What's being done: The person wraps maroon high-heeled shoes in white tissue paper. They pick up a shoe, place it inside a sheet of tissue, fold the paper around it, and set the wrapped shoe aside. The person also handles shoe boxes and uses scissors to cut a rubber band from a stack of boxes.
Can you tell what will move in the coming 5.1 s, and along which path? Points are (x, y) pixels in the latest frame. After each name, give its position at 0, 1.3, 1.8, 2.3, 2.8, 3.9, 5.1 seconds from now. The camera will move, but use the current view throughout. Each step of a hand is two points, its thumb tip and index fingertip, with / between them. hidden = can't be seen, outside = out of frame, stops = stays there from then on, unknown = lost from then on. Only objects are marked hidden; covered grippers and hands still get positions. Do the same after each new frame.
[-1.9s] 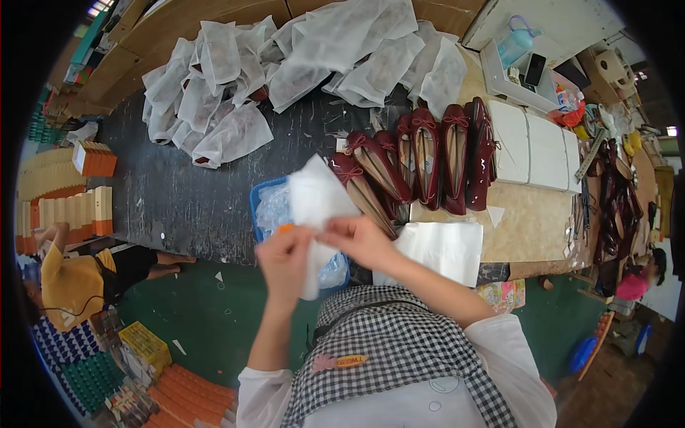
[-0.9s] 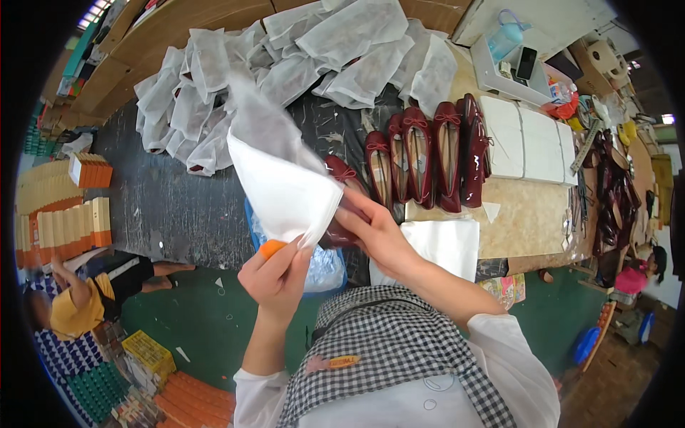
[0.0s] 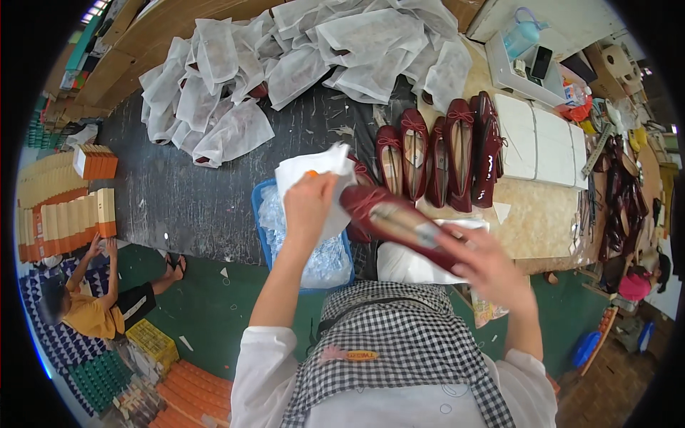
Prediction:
maroon shoe: hidden (393, 176) (402, 184) (354, 87) hidden hidden hidden
maroon shoe: hidden (393, 208) (393, 208) (393, 208) (365, 192) hidden hidden
maroon shoe: hidden (363, 225) (363, 225) (363, 225) (363, 225) (357, 191) hidden
bunch of white tissue bags: (316, 187) (332, 205) (338, 205) (329, 208) (294, 230) (278, 233) (328, 215)
left hand: (338, 184)/(336, 182) (342, 213)/(339, 210) (330, 198)/(327, 195) (317, 219)/(315, 220) (272, 239)/(268, 235) (249, 236)/(248, 234) (305, 210)/(306, 208)
right hand: (453, 264)/(440, 228) (395, 209)/(399, 198) (416, 219)/(420, 192) (360, 185)/(356, 168) (386, 232)/(389, 218) (363, 229)/(366, 206) (454, 183)/(469, 157)

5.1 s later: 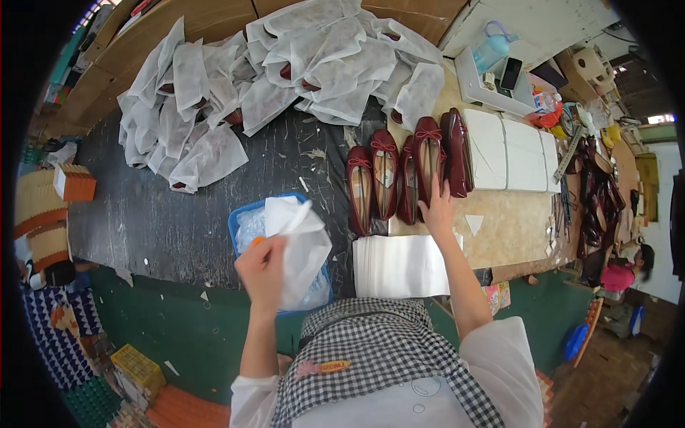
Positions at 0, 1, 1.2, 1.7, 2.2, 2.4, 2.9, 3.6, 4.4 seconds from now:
maroon shoe: (384, 173) (381, 168) (382, 175) (312, 92) hidden hidden hidden hidden hidden
maroon shoe: (360, 190) (360, 190) (360, 190) (360, 190) (358, 188) (366, 245) hidden hidden hidden
maroon shoe: (408, 180) (408, 180) (408, 180) (408, 180) (408, 180) (408, 180) (408, 180) (335, 191) hidden
maroon shoe: hidden (427, 179) (427, 179) (427, 179) (427, 179) (427, 179) (427, 179) (427, 179) (396, 197)
bunch of white tissue bags: (298, 244) (285, 243) (280, 230) (270, 214) (289, 231) (268, 221) (315, 242) (335, 222) (331, 220)
left hand: (276, 242)/(276, 239) (272, 247)/(273, 247) (283, 226)/(282, 225) (274, 244)/(276, 250) (292, 224)/(289, 222) (309, 228)/(307, 224) (289, 238)/(291, 242) (345, 253)/(346, 247) (317, 202)/(314, 200)
right hand: (418, 199)/(431, 173) (372, 205)/(383, 183) (394, 207)/(395, 187) (303, 222)/(297, 206) (365, 223)/(368, 196) (404, 275)/(387, 247) (344, 237)/(342, 230) (377, 242)/(369, 226) (421, 235)/(413, 212)

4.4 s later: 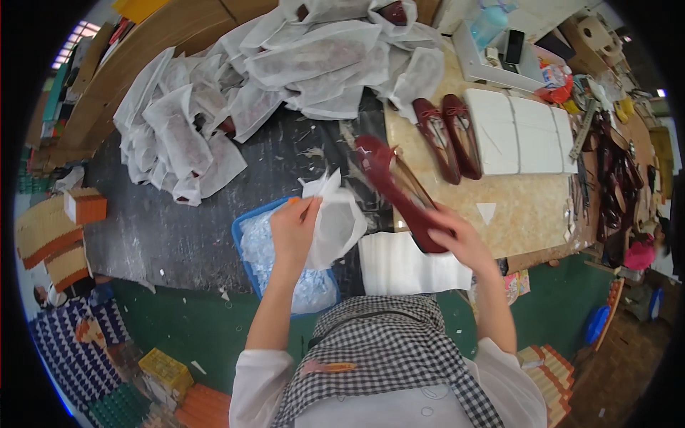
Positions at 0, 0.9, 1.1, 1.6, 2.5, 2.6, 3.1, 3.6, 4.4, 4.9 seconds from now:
maroon shoe: (436, 140) (441, 141) (396, 217) (301, 204) (288, 145) (288, 145) (288, 145) (288, 145) hidden hidden
maroon shoe: (461, 136) (461, 136) (461, 136) (461, 136) (461, 136) (461, 136) (379, 249) hidden hidden hidden
bunch of white tissue bags: (333, 221) (332, 222) (313, 210) (305, 232) (342, 223) (340, 226) (308, 224) hidden hidden hidden
left hand: (317, 204)/(314, 202) (321, 213)/(321, 212) (322, 194)/(319, 190) (358, 275)/(360, 265) (312, 208)/(318, 216) (327, 213)/(331, 220) (335, 228)/(333, 223) (296, 355)/(300, 348) (365, 338)/(360, 334) (457, 311)/(453, 303)
right hand: (431, 234)/(422, 209) (447, 175)/(455, 154) (451, 246)/(440, 222) (354, 244)/(342, 232) (404, 211)/(406, 206) (451, 182)/(458, 170) (431, 272)/(424, 261) (286, 299)/(274, 285) (477, 355)/(478, 347) (493, 368)/(494, 360)

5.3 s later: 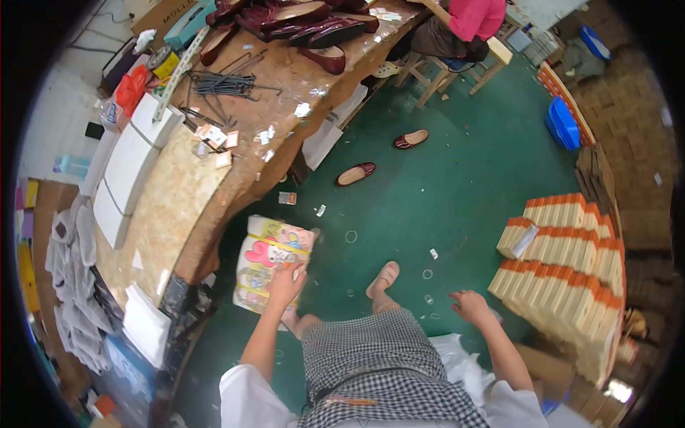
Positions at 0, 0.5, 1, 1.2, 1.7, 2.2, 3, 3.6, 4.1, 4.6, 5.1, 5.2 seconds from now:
maroon shoe with tan insole: (355, 173) (355, 173) (355, 173) (356, 176) (347, 195) (340, 235) (333, 316) (260, 73) stops
maroon shoe with tan insole: (411, 139) (411, 139) (411, 139) (413, 140) (370, 203) (363, 232) (359, 305) (285, 58) stops
banded stack of white paper: (324, 139) (324, 139) (324, 139) (324, 139) (324, 139) (322, 146) (466, 158) (503, 160) (497, 317) outside outside outside
left hand: (304, 274)/(300, 264) (348, 232)/(344, 231) (348, 206)/(344, 205) (348, 202)/(344, 197) (365, 213)/(358, 211) (361, 250)/(355, 250) (364, 326)/(355, 325) (339, 79)/(313, 61) (388, 241)/(391, 171) (316, 427)/(293, 419) unknown
right hand: (451, 306)/(449, 295) (456, 215)/(453, 212) (421, 160)/(420, 159) (415, 159)/(416, 156) (352, 179)/(352, 181) (324, 130)/(331, 129) (451, 147)/(465, 145) (550, 164)/(562, 169) (594, 302)/(613, 270) outside (188, 362)/(178, 341) (154, 351)/(155, 352)

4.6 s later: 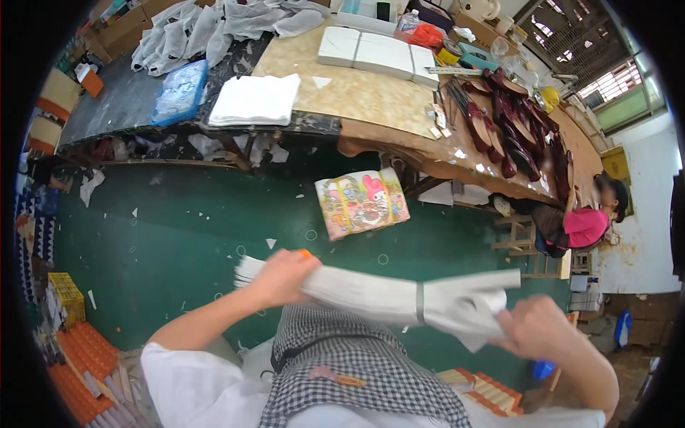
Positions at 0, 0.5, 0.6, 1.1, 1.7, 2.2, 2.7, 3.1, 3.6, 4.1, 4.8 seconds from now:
banded stack of white paper: (380, 296) (205, 97) (181, 89) (237, 61) (383, 29) (388, 50) (400, 51) (402, 49) (384, 57) stops
perforated metal bar: (455, 71) (455, 71) (455, 71) (455, 71) (455, 71) (455, 71) (470, 77) (460, 62) stops
green and yellow scissors: hidden hidden hidden hidden hidden hidden (449, 56) (449, 56) (437, 57) (456, 87) (384, 44)
left hand: (312, 294)/(315, 264) (107, 108)/(123, 73) (105, 101)/(121, 75) (174, 57)/(192, 34) (327, 28)/(341, 16) (365, 69)/(373, 58) (415, 76)/(431, 62) (406, 63)/(413, 50) (343, 47)/(338, 34) (344, 47)/(337, 36) (329, 40)/(318, 34)
right hand: (497, 337)/(517, 321) (386, 139)/(368, 130) (337, 106)/(314, 107) (338, 84)/(323, 98) (445, 40)/(435, 47) (455, 76)/(454, 82) (451, 75)/(451, 78) (446, 65)/(438, 69) (434, 65)/(437, 64) (462, 105)/(466, 99) (381, 52)/(391, 52)

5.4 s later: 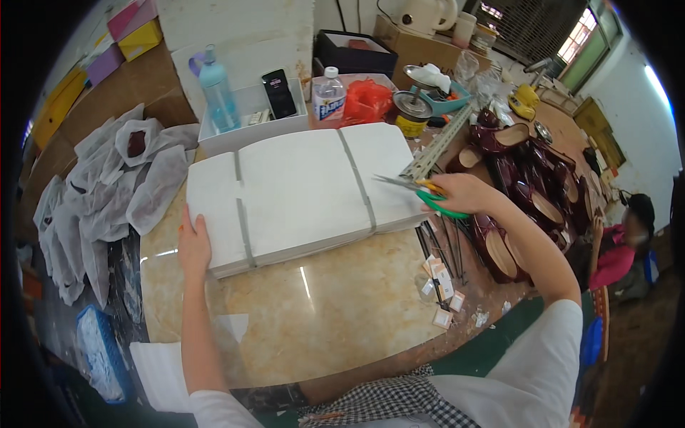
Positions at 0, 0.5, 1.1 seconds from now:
green and yellow scissors: (424, 192) (415, 200) (405, 153)
left hand: (198, 218)/(183, 205) (190, 221)/(177, 206) (212, 236)/(210, 221)
right hand: (416, 207)/(429, 195) (417, 211)/(431, 198) (428, 176)/(427, 167)

